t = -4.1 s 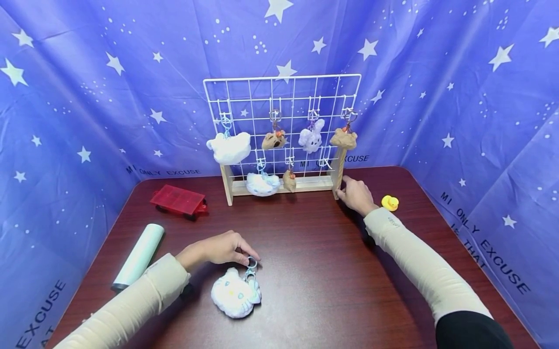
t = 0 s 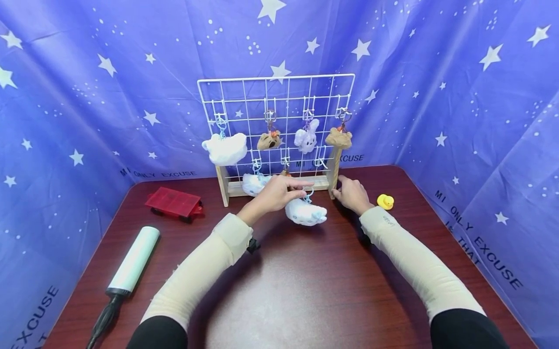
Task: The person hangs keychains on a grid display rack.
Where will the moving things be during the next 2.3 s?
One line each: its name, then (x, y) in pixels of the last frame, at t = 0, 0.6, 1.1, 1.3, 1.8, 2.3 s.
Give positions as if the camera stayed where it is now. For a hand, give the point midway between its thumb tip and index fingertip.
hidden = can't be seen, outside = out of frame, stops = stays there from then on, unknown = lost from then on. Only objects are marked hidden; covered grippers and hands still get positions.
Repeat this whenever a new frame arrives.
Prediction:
white cat plush keychain: (306, 211) (314, 202) (322, 191) stops
left hand: (314, 189) (325, 179) (331, 168) stops

